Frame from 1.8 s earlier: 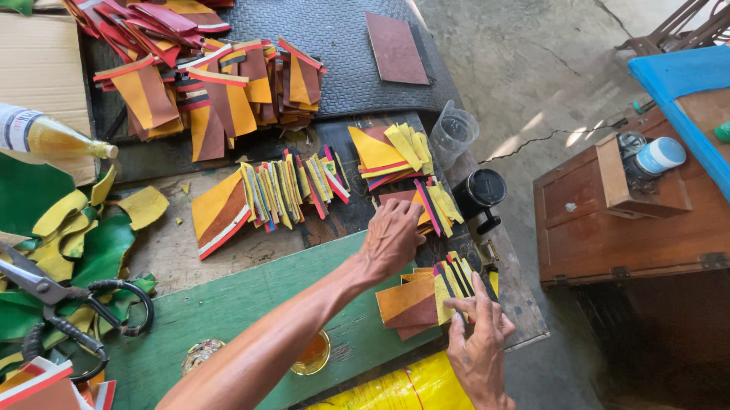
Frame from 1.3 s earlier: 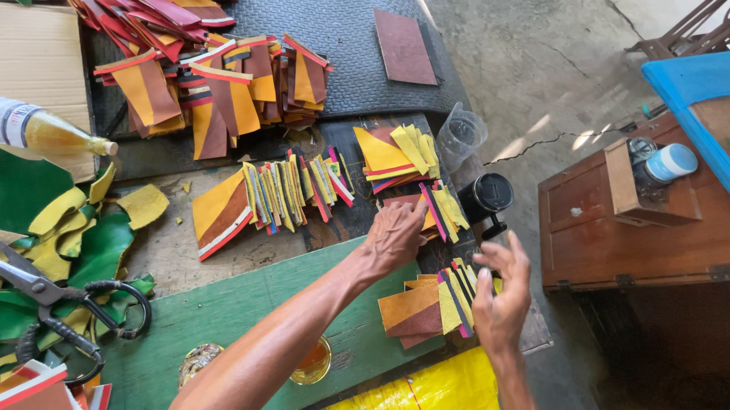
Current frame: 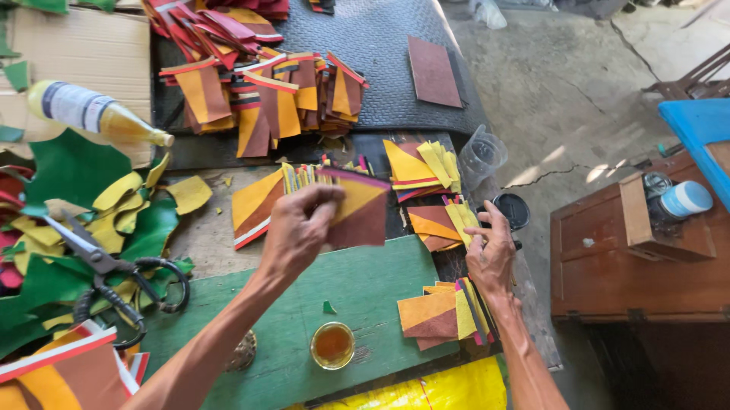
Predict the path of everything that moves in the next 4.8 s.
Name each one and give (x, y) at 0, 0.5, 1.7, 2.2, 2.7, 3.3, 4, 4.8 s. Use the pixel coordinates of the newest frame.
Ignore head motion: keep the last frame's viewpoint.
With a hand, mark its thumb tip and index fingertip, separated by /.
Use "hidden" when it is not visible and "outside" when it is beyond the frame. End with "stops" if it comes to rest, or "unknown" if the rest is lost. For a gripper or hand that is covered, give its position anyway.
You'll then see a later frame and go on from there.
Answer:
brown and yellow leather panel with pink and black trim: (356, 208) (235, 347) (246, 366) (250, 360) (247, 350) (246, 346) (254, 344) (282, 353)
left hand: (337, 202)/(344, 189) (237, 321)/(233, 275) (279, 383)/(283, 345) (278, 376)/(283, 336) (273, 365)/(277, 328) (272, 358)/(275, 323) (273, 360)/(278, 325) (290, 376)/(302, 338)
right hand: (482, 237)/(489, 201) (356, 376)/(324, 362) (304, 390)/(313, 324) (312, 400)/(313, 341) (318, 403)/(311, 361) outside/(302, 364) (318, 399)/(308, 345) (334, 379)/(329, 313)

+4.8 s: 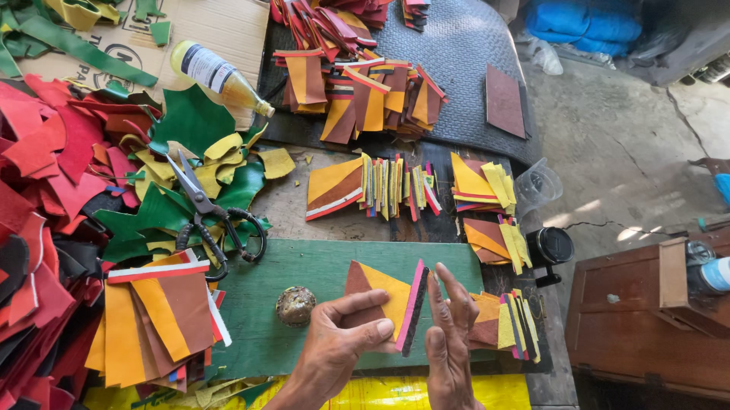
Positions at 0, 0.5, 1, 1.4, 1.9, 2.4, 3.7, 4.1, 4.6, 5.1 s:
brown and yellow leather panel with pink and black trim: (384, 302) (400, 252) (489, 299) (495, 321) (494, 322) (487, 326) stops
yellow leather strip with green back: (510, 247) (510, 247) (510, 247) (510, 247) (510, 247) (509, 247) (520, 261) (423, 269) (368, 321) (361, 320)
left hand: (385, 324)/(388, 298) (397, 267)/(401, 246) (473, 285)/(484, 275) (480, 312)/(492, 307) (477, 296)/(478, 296) (509, 249)/(508, 236) (533, 244)/(538, 246) (428, 271)/(417, 252) (361, 321)/(365, 302) (353, 322)/(356, 293)
right hand: (436, 331)/(431, 277) (580, 382)/(566, 349) (608, 345)/(671, 334) (559, 345)/(594, 318) (531, 342)/(566, 309) (555, 300)/(592, 277) (534, 290)/(568, 258) (449, 336)/(442, 308) (423, 354)/(394, 340) (427, 355)/(387, 324)

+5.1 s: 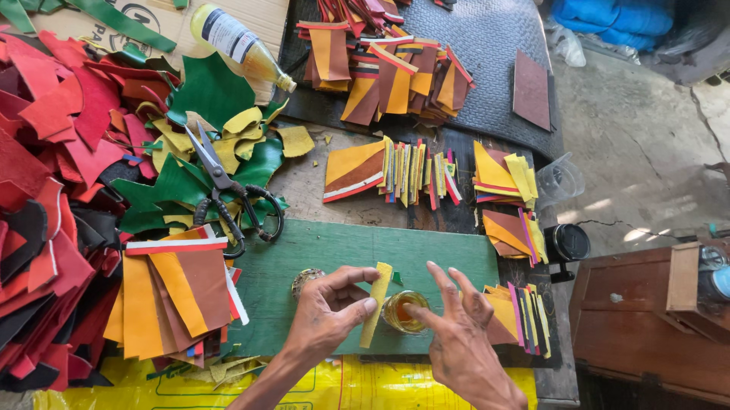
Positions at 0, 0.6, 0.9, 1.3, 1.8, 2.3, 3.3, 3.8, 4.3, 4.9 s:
yellow leather strip with green back: (375, 304) (375, 308) (374, 309) (376, 310) (385, 316) (413, 322) (412, 304) (405, 296) (435, 335) (519, 321)
left hand: (373, 305)/(377, 276) (373, 308)/(378, 279) (373, 310)/(376, 281) (373, 310)/(379, 280) (382, 318)/(388, 278) (406, 337)/(416, 286) (408, 323)/(408, 266) (404, 313)/(400, 258) (421, 351)/(436, 293) (506, 303)/(492, 272)
right hand: (443, 342)/(406, 310) (438, 339)/(401, 312) (442, 343)/(417, 328) (425, 348)/(410, 329) (407, 339)/(419, 321) (432, 333)/(435, 279) (423, 358)/(419, 311) (444, 367)/(426, 327) (472, 311)/(480, 272) (588, 355)/(629, 337)

